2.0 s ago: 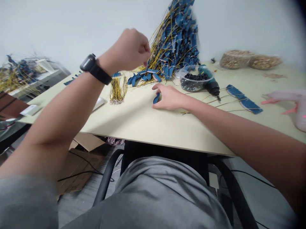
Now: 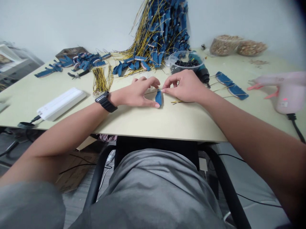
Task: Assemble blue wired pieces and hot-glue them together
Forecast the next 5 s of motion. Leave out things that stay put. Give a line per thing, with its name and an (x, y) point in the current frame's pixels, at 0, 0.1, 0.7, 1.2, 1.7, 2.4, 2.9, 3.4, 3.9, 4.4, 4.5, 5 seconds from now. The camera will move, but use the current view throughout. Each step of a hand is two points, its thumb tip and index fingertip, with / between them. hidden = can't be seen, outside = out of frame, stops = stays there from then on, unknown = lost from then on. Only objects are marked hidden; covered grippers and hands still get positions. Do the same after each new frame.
left hand: (162, 108)/(158, 88) (162, 108)/(159, 90) (164, 107)/(158, 91) (164, 109)/(159, 93) (165, 109)/(159, 94) (163, 110)/(159, 93) (162, 111)/(158, 94) (163, 110)/(157, 95) (163, 110)/(159, 94) (163, 111)/(155, 96) stops

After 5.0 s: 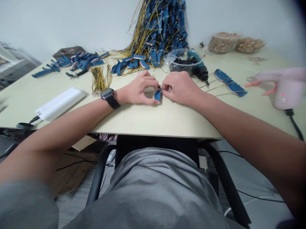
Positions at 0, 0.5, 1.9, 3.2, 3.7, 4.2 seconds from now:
yellow and black wire pair: (147, 92) (147, 91) (147, 92) (147, 90) (150, 88) (152, 88)
left hand: (162, 109)/(154, 95) (160, 108)/(156, 93) (159, 108)/(157, 93) (160, 109)/(157, 88) (162, 111)/(161, 88) (163, 112)/(163, 88)

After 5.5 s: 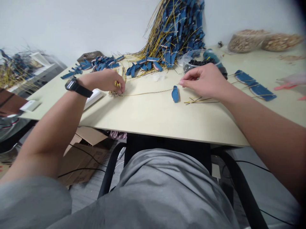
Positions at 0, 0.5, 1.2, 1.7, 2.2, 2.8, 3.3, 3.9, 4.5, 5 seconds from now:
yellow and black wire pair: (149, 93) (149, 93) (138, 95) (151, 92) (164, 90) (164, 90) hidden hidden hidden hidden
yellow and black wire pair: (117, 85) (116, 65) (128, 98) (164, 92) (164, 95) (166, 95) (166, 92) (167, 92) (167, 92) hidden
left hand: (131, 93)/(123, 93) (145, 60)/(144, 67) (178, 93)/(174, 83) (179, 99)/(170, 95) (179, 105)/(178, 87) (178, 103)/(173, 97) (179, 97)/(172, 97) (175, 97)/(172, 98) (175, 98)/(171, 98) (172, 99)/(172, 98)
right hand: (177, 83)/(181, 86) (176, 84)/(179, 86) (165, 86)/(174, 90) (168, 97)/(169, 98) (178, 94)/(180, 95) (176, 99)/(179, 99) (177, 99)/(177, 100) (181, 96)/(177, 101) (177, 100)/(175, 103) (180, 98)/(180, 105)

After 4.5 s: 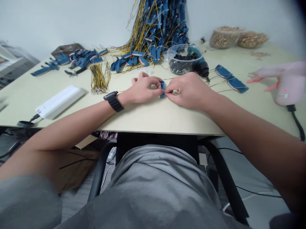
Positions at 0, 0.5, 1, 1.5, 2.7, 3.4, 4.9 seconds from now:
blue plastic piece: (163, 90) (162, 90) (163, 90) (162, 90) (162, 91) (162, 91) (143, 78)
yellow and black wire pair: hidden hidden hidden hidden (152, 87) (152, 87) (154, 120)
yellow and black wire pair: (154, 88) hidden hidden hidden (155, 95) (156, 96) (149, 119)
left hand: (161, 94)/(159, 94) (159, 94)/(159, 93) (160, 95)/(159, 94) (159, 95)/(159, 94) (161, 104)/(163, 85) (162, 105)/(164, 86) (142, 85)/(155, 85)
right hand: (164, 95)/(162, 98) (167, 93)/(167, 100) (165, 95)/(167, 101) (165, 96)/(167, 100) (166, 94)/(165, 96) (167, 88)/(164, 91) (153, 73)/(152, 75)

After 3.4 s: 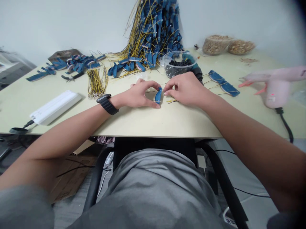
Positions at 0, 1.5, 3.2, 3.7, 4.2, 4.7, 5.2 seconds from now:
blue plastic piece: (158, 96) (144, 87) (140, 94) (141, 95) (141, 95) (139, 95) (130, 87)
yellow and black wire pair: (149, 92) (151, 124) (155, 130) (155, 129) (156, 131) (169, 128) (180, 116)
yellow and black wire pair: (153, 100) (146, 123) (147, 128) (148, 127) (148, 129) (147, 128) (136, 120)
pink hot glue gun: (277, 81) (277, 81) (218, 47) (237, 62) (265, 84) stops
left hand: (159, 110)/(160, 90) (138, 91)/(152, 90) (131, 100)/(150, 97) (130, 103)/(150, 96) (125, 100)/(149, 94) (123, 101)/(147, 93) (117, 91)/(142, 85)
right hand: (163, 92)/(161, 95) (149, 79)/(148, 80) (204, 70)/(204, 68) unknown

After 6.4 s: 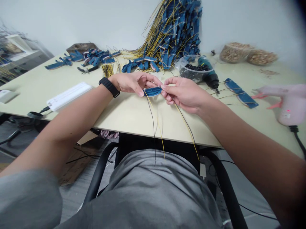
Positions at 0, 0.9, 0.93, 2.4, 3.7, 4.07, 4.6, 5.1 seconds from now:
blue plastic piece: (153, 92) (156, 92) (156, 92) (160, 92) (161, 92) (163, 94) (164, 92) (166, 89)
yellow and black wire pair: (186, 123) (189, 125) (189, 125) (166, 88) (197, 123) (200, 120) (198, 118) (199, 120)
yellow and black wire pair: (154, 127) (158, 128) (158, 128) (163, 130) (168, 134) (176, 134) (176, 135) (181, 134)
left hand: (140, 96)/(161, 88) (151, 94)/(159, 88) (151, 95)/(159, 88) (158, 105)/(156, 87) (159, 108)/(158, 87) (162, 111)/(160, 88) (165, 111)/(162, 85) (167, 110)/(164, 82)
right hand: (153, 87)/(163, 87) (157, 93)/(162, 87) (158, 93)/(162, 87) (167, 90)/(164, 89) (165, 92)/(164, 92) (168, 87)/(169, 89) (164, 87)/(168, 91) (167, 88)/(172, 88)

